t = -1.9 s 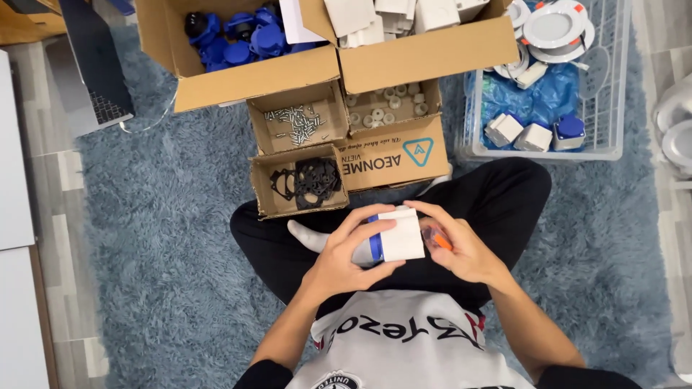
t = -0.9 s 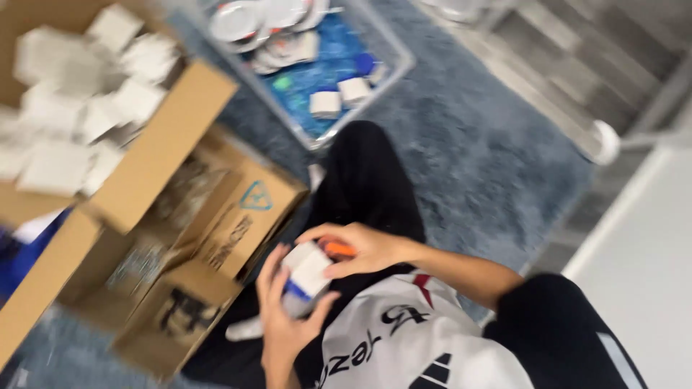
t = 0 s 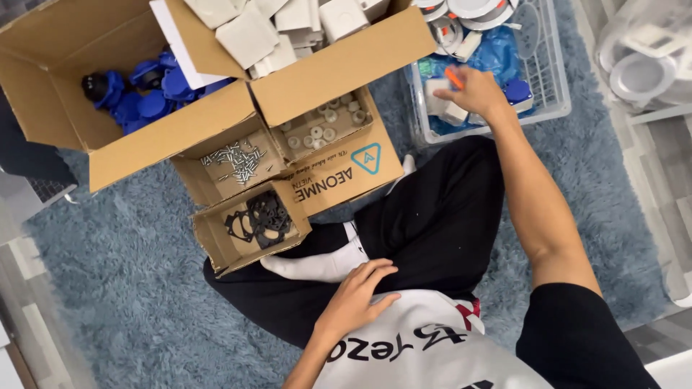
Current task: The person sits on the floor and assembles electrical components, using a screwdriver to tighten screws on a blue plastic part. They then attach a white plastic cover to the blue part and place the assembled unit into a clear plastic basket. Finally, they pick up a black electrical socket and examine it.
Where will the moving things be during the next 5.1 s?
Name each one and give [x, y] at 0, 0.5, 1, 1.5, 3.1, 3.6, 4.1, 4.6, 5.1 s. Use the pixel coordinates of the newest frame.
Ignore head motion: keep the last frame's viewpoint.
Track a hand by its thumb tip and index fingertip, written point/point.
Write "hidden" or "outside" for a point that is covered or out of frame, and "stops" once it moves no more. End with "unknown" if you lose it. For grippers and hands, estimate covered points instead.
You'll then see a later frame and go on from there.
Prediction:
orange-handled screwdriver: [453, 77] [419, 144] [369, 165] [362, 174] [348, 152] stops
blue socket with black terminal back: hidden hidden hidden hidden [36, 183] [305, 340] [363, 235] [342, 189] [333, 189]
black rubber gasket: hidden hidden hidden hidden hidden hidden hidden [379, 177] [354, 202]
left hand: [397, 297]/[396, 271] [382, 279]/[382, 256] [393, 284]/[391, 261] [362, 303]/[366, 277] [60, 174]/[31, 173] [322, 359]/[308, 319] [379, 240]/[357, 214] [348, 205]/[328, 178] [347, 214]/[346, 205]
right hand: [436, 91]/[458, 82] [418, 153]/[416, 137] [337, 184]/[327, 171] [358, 179]/[318, 174] [272, 236]/[262, 225] [266, 221]/[267, 214] [277, 221]/[259, 221] [389, 179]/[395, 171] [358, 207]/[355, 211]

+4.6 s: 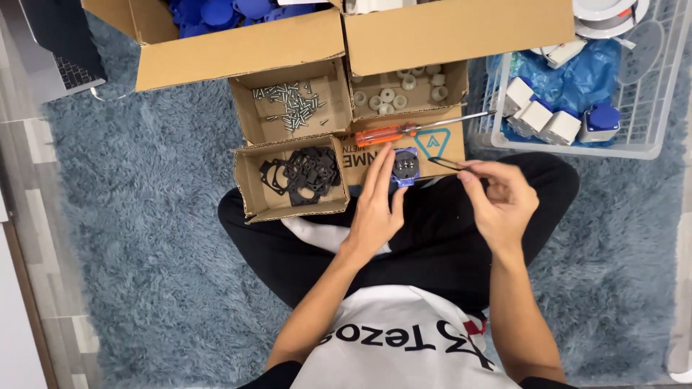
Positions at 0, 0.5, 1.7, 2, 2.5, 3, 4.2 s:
blue socket with black terminal back: [405, 166] [403, 164] [405, 167] [404, 167] [403, 168] [406, 167] [419, 196]
black rubber gasket: [450, 165] [422, 185] [405, 165] [404, 165] [403, 165] [407, 169] [419, 197]
left hand: [403, 186]/[395, 150] [408, 196]/[414, 186] [393, 178]/[400, 174] [395, 178]/[401, 174] [397, 178]/[398, 175] [398, 182]/[399, 179] [427, 211]/[404, 195]
right hand: [459, 171]/[471, 165] [424, 192]/[422, 195] [419, 167]/[417, 165] [419, 167]/[416, 166] [415, 166]/[410, 163] [422, 168]/[418, 168] [439, 177]/[433, 174]

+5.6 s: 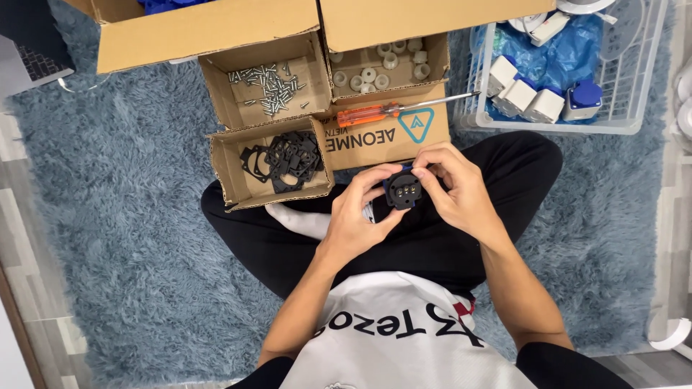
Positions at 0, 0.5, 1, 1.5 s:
blue socket with black terminal back: [403, 189] [404, 192] [398, 199] [385, 206]
black rubber gasket: [403, 191] [404, 193] [398, 199] [385, 207]
left hand: [409, 206]/[390, 174] [406, 208]/[392, 174] [403, 222]/[385, 180] [393, 232]/[369, 189]
right hand: [418, 168]/[416, 168] [419, 169]/[416, 170] [416, 177]/[412, 174] [407, 215]/[406, 198]

